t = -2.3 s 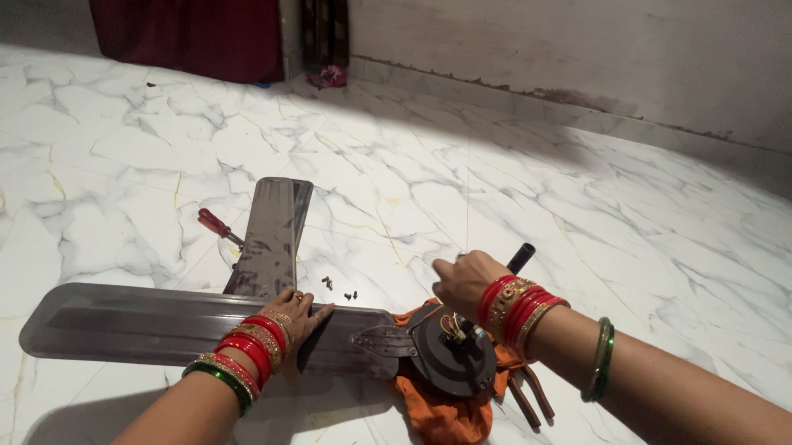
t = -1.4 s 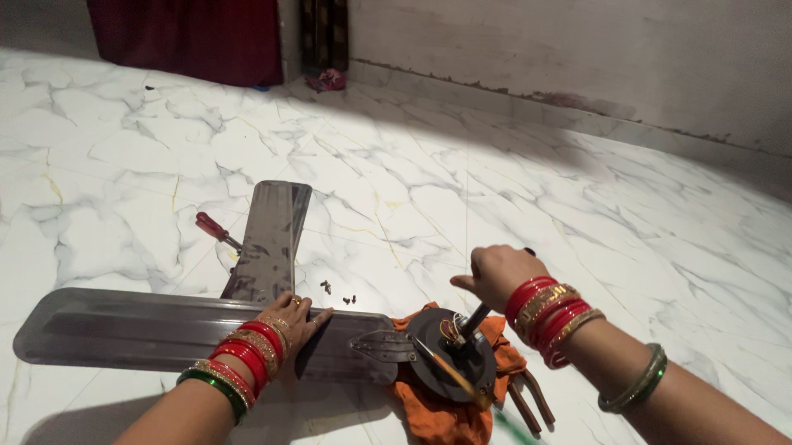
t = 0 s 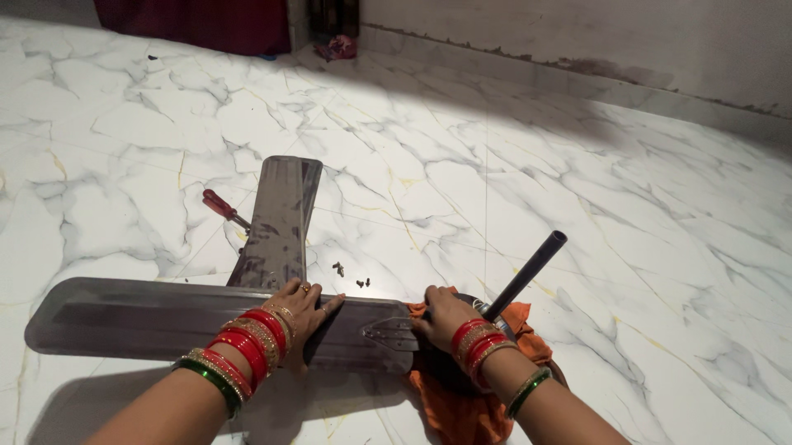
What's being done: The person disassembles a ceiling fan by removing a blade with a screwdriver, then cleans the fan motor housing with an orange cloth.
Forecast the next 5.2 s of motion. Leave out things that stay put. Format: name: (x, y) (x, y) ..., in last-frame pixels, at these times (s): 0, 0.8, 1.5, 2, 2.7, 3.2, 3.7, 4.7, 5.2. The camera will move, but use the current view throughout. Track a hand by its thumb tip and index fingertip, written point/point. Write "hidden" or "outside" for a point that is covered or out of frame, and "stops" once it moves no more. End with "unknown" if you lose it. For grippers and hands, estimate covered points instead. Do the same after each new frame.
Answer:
dark grey fan blade with bracket: (220, 324) (222, 326) (223, 326) (221, 328) (245, 352) (259, 350) stops
small dark screw: hidden hidden hidden hidden hidden (373, 279) (364, 280) (369, 296) (369, 296)
left hand: (293, 379)/(340, 295) (293, 381)/(339, 297) (291, 384)/(338, 298) (291, 385)/(338, 298) (296, 393)/(336, 306) (301, 399)/(338, 304) (301, 401)/(337, 306) (282, 431)/(308, 340) (219, 397)/(252, 359)
right hand: (420, 324)/(433, 308) (419, 325)/(432, 310) (432, 325)/(425, 312) (440, 325)/(435, 313) (404, 301)/(410, 294) (375, 276)/(379, 275) (364, 279)/(373, 273) (401, 351)/(404, 345) (383, 373)/(386, 353)

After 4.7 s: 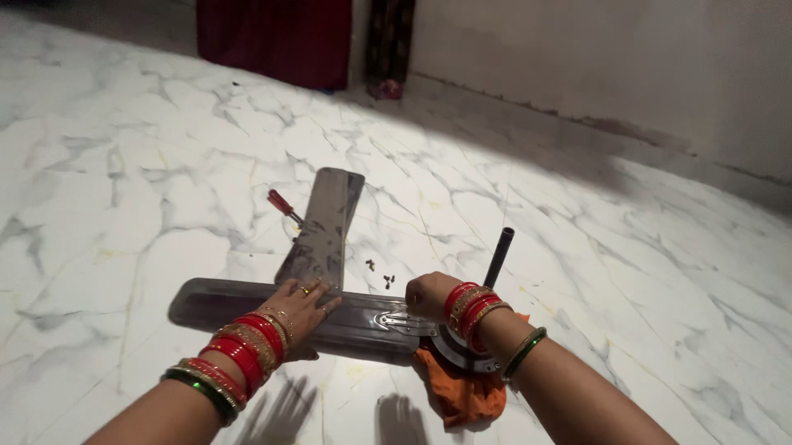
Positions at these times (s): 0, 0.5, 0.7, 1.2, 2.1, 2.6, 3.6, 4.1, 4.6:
green-handled screwdriver with yellow shaft: hidden hidden hidden hidden hidden outside outside outside (524, 440)
left hand: (315, 359)/(339, 297) (272, 327)/(297, 305) (302, 317)/(317, 284) (405, 267)/(406, 264) (417, 341)/(390, 327) (472, 361)/(484, 363) (471, 427)/(509, 400) (463, 417)/(495, 392) (469, 403)/(490, 387)
right hand: (411, 310)/(414, 308) (397, 321)/(400, 310) (401, 314)/(404, 303) (423, 304)/(430, 307) (466, 350)/(469, 348) (504, 392)/(504, 378) outside outside outside

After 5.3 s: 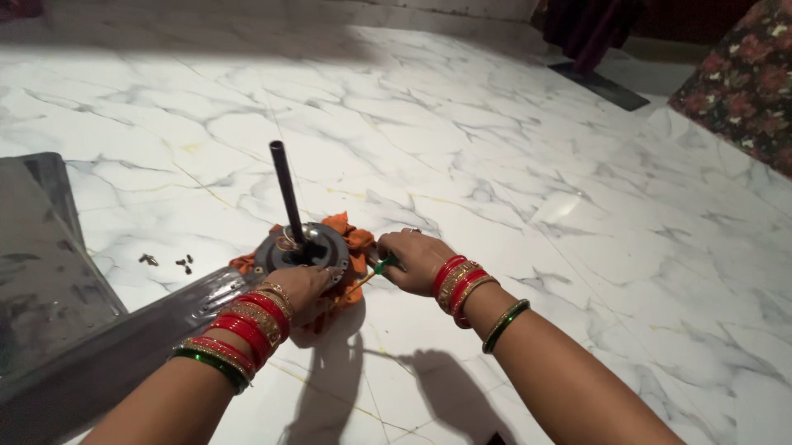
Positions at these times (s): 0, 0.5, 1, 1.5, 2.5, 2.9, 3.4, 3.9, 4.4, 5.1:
green-handled screwdriver with yellow shaft: (364, 281) (299, 253) (246, 255) (257, 245) (242, 248) (261, 257) (269, 256) (263, 261) (250, 260) (252, 261)
dark grey fan blade with bracket: (118, 361) (118, 361) (118, 361) (69, 405) (54, 395) (61, 391) (61, 389) (61, 388) (56, 389) (42, 392)
left hand: (328, 304)/(338, 270) (250, 279)/(260, 270) (220, 315)/(199, 259) (215, 362)/(219, 277) (204, 369)/(194, 282) (196, 370)/(196, 286) (203, 370)/(202, 289) (203, 367)/(201, 287) (199, 370)/(198, 287) (191, 374)/(192, 277)
right hand: (383, 267)/(387, 258) (333, 246)/(347, 239) (279, 253)/(294, 251) (296, 245)/(301, 237) (288, 247)/(291, 244) (293, 245)/(310, 237) (293, 246)/(309, 241) (289, 253)/(307, 241) (284, 236)/(302, 229) (276, 230)/(305, 227)

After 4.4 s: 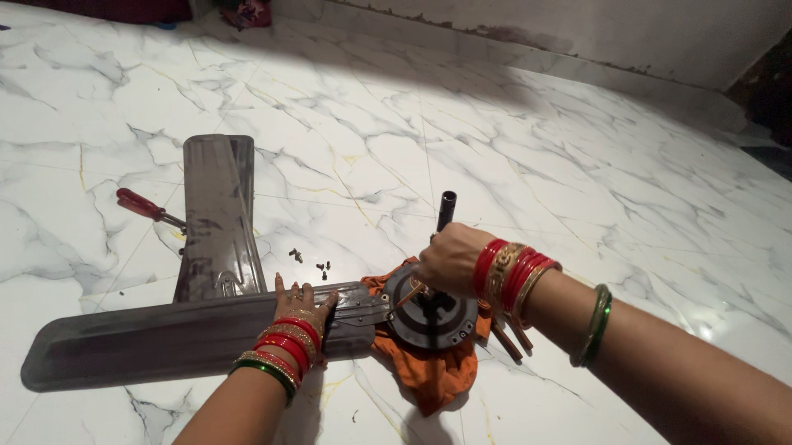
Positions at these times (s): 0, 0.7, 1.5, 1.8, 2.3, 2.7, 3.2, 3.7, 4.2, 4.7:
green-handled screwdriver with yellow shaft: (412, 293) (414, 295) (450, 302) (449, 302) (437, 297) (445, 294) (441, 288) (450, 298) stops
dark grey fan blade with bracket: (202, 336) (199, 336) (212, 309) (206, 307) (190, 306) (184, 304) (195, 304) (203, 304) (201, 302) (180, 310)
round fan motor with black downrod: (429, 309) (429, 309) (440, 311) (443, 313) (444, 318) (437, 317) (440, 313) (445, 319) stops
left hand: (320, 372)/(336, 291) (313, 373)/(335, 281) (290, 350)/(317, 266) (299, 352)/(318, 266) (303, 353)/(316, 264) (298, 352)/(313, 265) (299, 351)/(312, 263) (300, 353)/(313, 263) stops
right hand: (439, 274)/(459, 272) (435, 267)/(464, 273) (467, 290)/(499, 304) (465, 293)/(506, 305) (456, 292)/(490, 284) (457, 281)/(493, 294) (461, 289)/(492, 276) (466, 284)/(502, 301) (478, 306)/(484, 285) (475, 284)/(497, 291)

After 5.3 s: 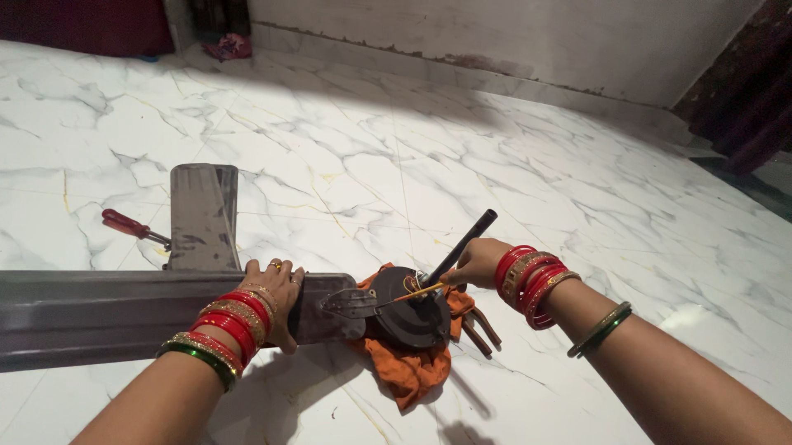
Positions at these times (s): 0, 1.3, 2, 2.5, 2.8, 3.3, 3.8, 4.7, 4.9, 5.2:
green-handled screwdriver with yellow shaft: (423, 292) (424, 294) (407, 288) (412, 288) (400, 286) (407, 290) (402, 298) (415, 293) (410, 287) (389, 293)
dark grey fan blade with bracket: (163, 315) (162, 317) (165, 323) (171, 333) (174, 336) (169, 335) (167, 330) stops
right hand: (443, 280)/(465, 282) (444, 282)/(466, 287) (432, 279)/(457, 266) (419, 276)/(454, 267) (411, 262)/(428, 261) (418, 279)/(451, 272) (421, 289)/(450, 291) (454, 286)/(456, 286) (443, 269)/(440, 269) (401, 279)/(410, 267)

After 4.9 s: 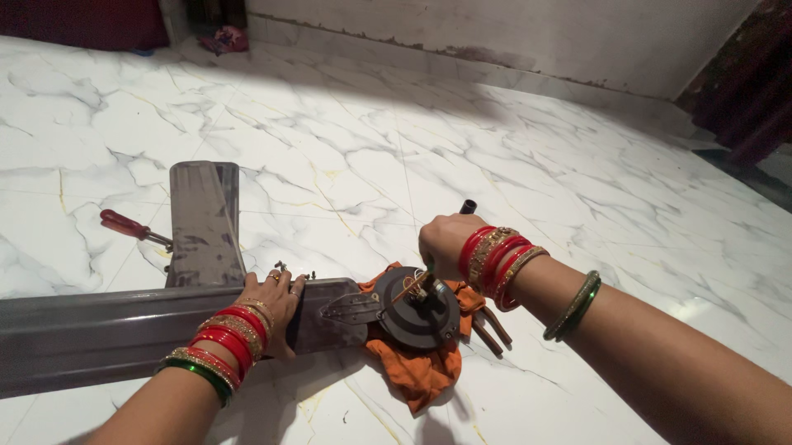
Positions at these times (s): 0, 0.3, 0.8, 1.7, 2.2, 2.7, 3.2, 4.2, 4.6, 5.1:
green-handled screwdriver with yellow shaft: (412, 286) (392, 292) (409, 287) (409, 286) (410, 290) (404, 288) (407, 292) (412, 293) (414, 293) (422, 336)
dark grey fan blade with bracket: (165, 334) (164, 330) (166, 333) (168, 330) (168, 325) (168, 329) (167, 327) (160, 337) (169, 358) (173, 370)
right hand: (446, 267)/(443, 267) (403, 278)/(412, 265) (438, 281)/(456, 274) (431, 266)/(439, 258) (427, 281)/(447, 265) (413, 263)/(423, 253) (432, 275)/(447, 271) (403, 289)/(420, 277) (447, 284)/(439, 278) (447, 338)/(449, 324)

